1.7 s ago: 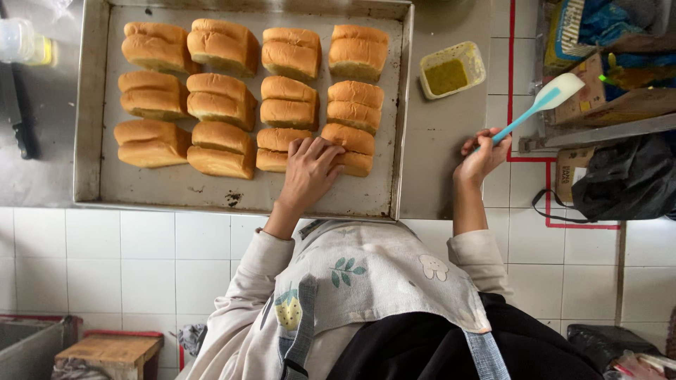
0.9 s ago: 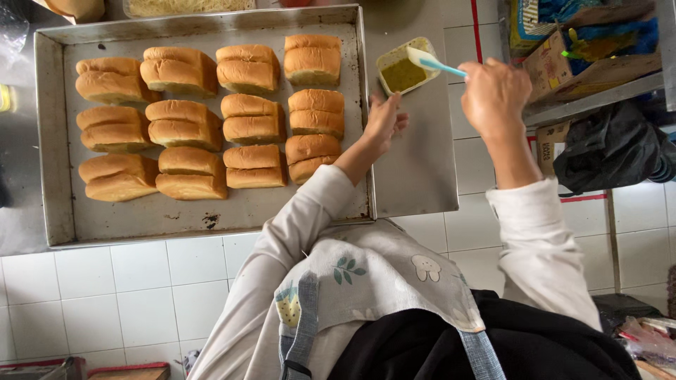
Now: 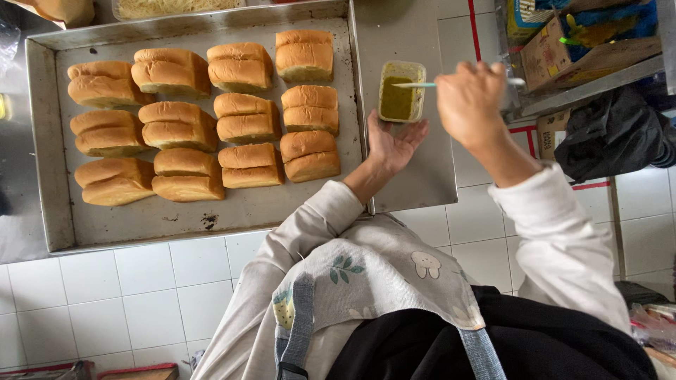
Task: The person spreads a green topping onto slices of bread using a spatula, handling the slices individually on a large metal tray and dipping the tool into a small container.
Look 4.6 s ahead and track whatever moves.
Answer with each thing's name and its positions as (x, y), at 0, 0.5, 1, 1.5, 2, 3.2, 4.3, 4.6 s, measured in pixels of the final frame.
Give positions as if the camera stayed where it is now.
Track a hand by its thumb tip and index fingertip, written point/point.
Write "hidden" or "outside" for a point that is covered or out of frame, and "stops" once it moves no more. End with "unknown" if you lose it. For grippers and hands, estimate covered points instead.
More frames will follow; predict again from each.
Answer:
blue and white spatula: (433, 85) (414, 81) (416, 86) (407, 68) (410, 95) (405, 80) (398, 79) (409, 84)
small tub of green spread: (401, 92) (397, 85) (392, 86) (390, 83) (389, 79) (382, 80) (344, 116) (344, 116)
thick split bread slice: (309, 155) (309, 155) (309, 155) (309, 155) (309, 155) (309, 155) (284, 167) (289, 179)
left hand: (379, 111)/(393, 115) (378, 98)/(403, 95) (380, 98)/(402, 94) (382, 93)/(399, 83) (379, 90)/(394, 82) (372, 93)/(388, 82) (320, 180)/(294, 174) (320, 205)/(304, 190)
right hand: (450, 91)/(450, 92) (429, 95)/(437, 85) (433, 75)/(438, 83) (420, 70)/(428, 69) (406, 103)/(412, 100) (417, 77)/(425, 79) (410, 78)/(400, 78) (424, 87)/(417, 83)

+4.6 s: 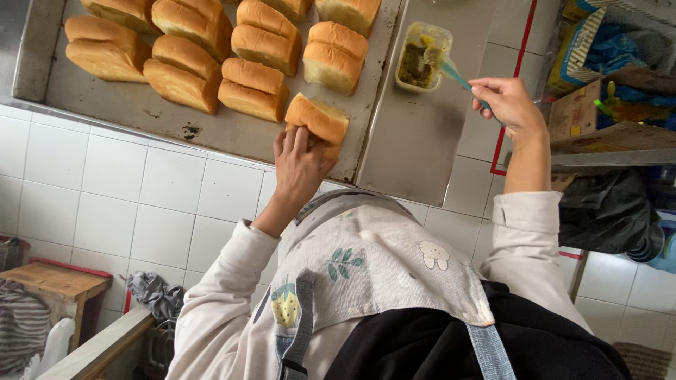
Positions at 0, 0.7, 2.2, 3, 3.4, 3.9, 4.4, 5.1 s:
blue and white spatula: (461, 81) (381, 119) (368, 69) (391, 62) (484, 72) (498, 78) (485, 86) (411, 102)
thick split bread slice: (316, 123) (320, 114) (326, 32) (342, 35) (325, 130) (337, 125) stops
thick split bread slice: (334, 57) (334, 57) (334, 57) (334, 57) (334, 57) (334, 57) (369, 66) (381, 16)
left hand: (333, 162)/(324, 141) (296, 143)/(304, 138) (260, 46)/(312, 46) (271, 59)/(324, 55) (344, 172)/(341, 146) (361, 100)/(357, 84) (369, 105)/(361, 82) outside/(357, 7)
right hand: (473, 90)/(468, 83) (403, 112)/(388, 117) (399, 87)/(369, 62) (416, 77)/(395, 55) (494, 91)/(490, 71) (496, 91)/(500, 69) (486, 101)/(490, 82) (424, 105)/(414, 90)

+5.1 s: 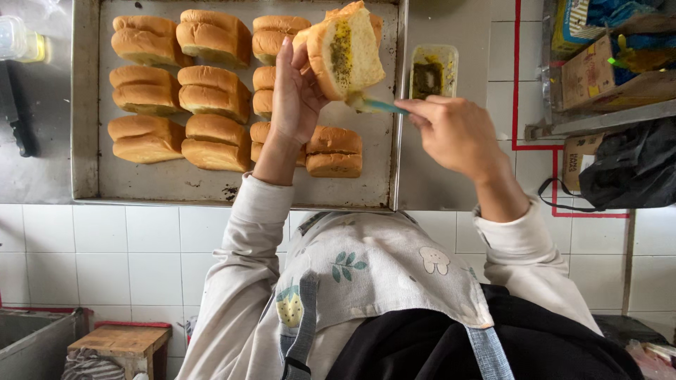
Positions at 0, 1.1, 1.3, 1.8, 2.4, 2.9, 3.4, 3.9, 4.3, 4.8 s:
blue and white spatula: (401, 110) (404, 74) (462, 44) (499, 30) (441, 72) (451, 43) (404, 42) (487, 49) (462, 92) (453, 90)
thick split bread slice: (343, 53) (338, 66) (335, 72) (334, 55) (331, 57) (342, 60) (357, 60) (350, 71) (384, 85) (384, 85)
left hand: (284, 43)/(327, 36) (356, 130)/(353, 120) (349, 136)/(348, 128) (338, 131)/(341, 113) (339, 128)/(334, 116) (344, 124)/(342, 116) (354, 126)/(348, 118) (364, 84)/(345, 98) (414, 90)/(399, 88) (424, 88)/(402, 77)
right hand: (414, 110)/(401, 97) (419, 76)/(404, 70) (479, 44)/(468, 41) (516, 37)/(499, 29) (460, 72)/(451, 74) (458, 52)/(451, 40) (425, 35)/(412, 43) (497, 57)/(489, 47) (479, 95)/(468, 90) (460, 92)/(454, 88)

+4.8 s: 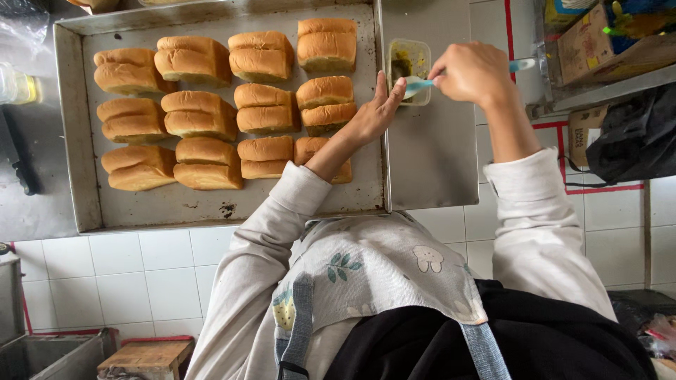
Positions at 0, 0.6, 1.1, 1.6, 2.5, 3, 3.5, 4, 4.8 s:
blue and white spatula: (433, 82) (462, 74) (449, 62) (394, 24) (447, 14) (419, 30) outside (414, 47) (459, 61)
thick split bread slice: (326, 44) (326, 44) (336, 41) (345, 13) outside (339, 24) (339, 21) (330, 11) (331, 28)
left hand: (401, 85)/(381, 74) (361, 45)/(359, 31) (333, 50)/(327, 30) outside/(330, 1) (329, 17)/(322, 23) (340, 94)/(342, 81) (335, 96)/(337, 83) (334, 89)/(337, 74) (348, 27)/(336, 8)
right hand: (440, 83)/(434, 80) (471, 81)/(465, 71) (455, 69)/(451, 57) (414, 23)/(396, 20) (456, 22)/(441, 10) (437, 19)/(422, 35) outside (429, 42)/(416, 49) (469, 60)/(456, 57)

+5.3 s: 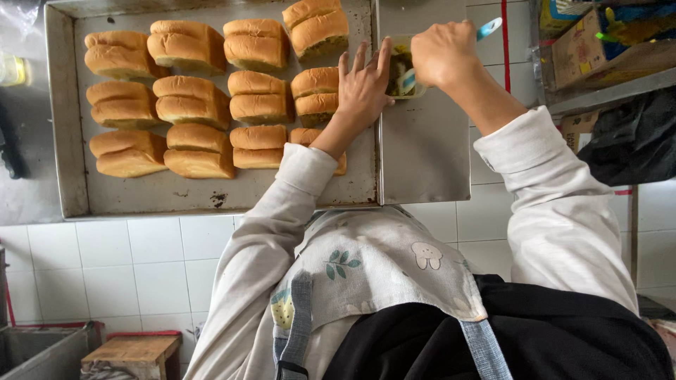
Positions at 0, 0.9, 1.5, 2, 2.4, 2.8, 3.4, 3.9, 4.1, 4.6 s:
blue and white spatula: (416, 74) (446, 57) (374, 79) (296, 122) (298, 111) (291, 120) (343, 79) (326, 115) (303, 122) (303, 171)
small tub of green spread: (402, 70) (392, 83) stops
thick split bread slice: (259, 147) (259, 147) (269, 153) (243, 163) (236, 163) (241, 160) (243, 165) (239, 155) (230, 146) (216, 143)
left hand: (392, 101)/(386, 34) (277, 161)/(266, 143) (281, 171)/(283, 164) (245, 178)/(252, 180) (243, 175)/(246, 178) (250, 175)/(254, 175) (255, 175)/(262, 175) (242, 126)/(231, 141) (228, 113)/(235, 131) (212, 118)/(229, 118)
right hand: (435, 71)/(434, 69) (456, 62)/(448, 50) (381, 86)/(373, 76) (302, 115)/(295, 115) (312, 98)/(302, 108) (307, 115)/(291, 116) (343, 81)/(330, 81) (341, 113)/(325, 108) (324, 121)/(303, 118) (326, 157)/(294, 158)

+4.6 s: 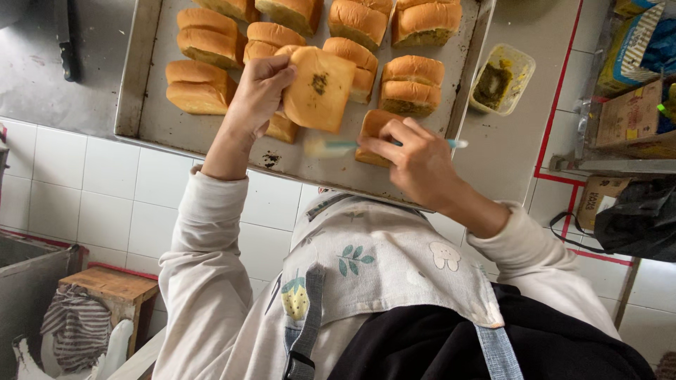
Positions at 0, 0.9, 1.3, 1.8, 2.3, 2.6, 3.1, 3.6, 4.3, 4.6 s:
blue and white spatula: (368, 146) (544, 86) (500, 89) (529, 76) (564, 56) (542, 51) (509, 39) (482, 52) (481, 66) (479, 51)
small tub of green spread: (503, 80) (503, 80) (510, 84) (540, 86) stops
thick split bread slice: (319, 89) (349, 119) (398, 127) stops
thick split bread slice: (356, 65) (356, 65) (356, 65) (356, 65) (369, 73) (375, 66) (390, 52) (383, 41) (391, 52) (401, 50)
left hand: (291, 69)/(304, 75) (331, 136)/(337, 119) (460, 94)/(467, 122) (449, 91)/(470, 110) (378, 85)/(362, 68) (383, 91)/(370, 63) (355, 97)/(362, 94) (353, 90)/(360, 90) (358, 100)/(367, 96) (368, 92)/(379, 90)
right hand: (394, 139)/(363, 131) (563, 91)/(554, 84) (532, 83)/(529, 81) (545, 75)/(530, 72) (573, 57)/(569, 51) (546, 52)/(540, 43) (510, 41)/(502, 32) (516, 49)/(483, 56) (515, 57)/(489, 66) (498, 44)/(477, 50)

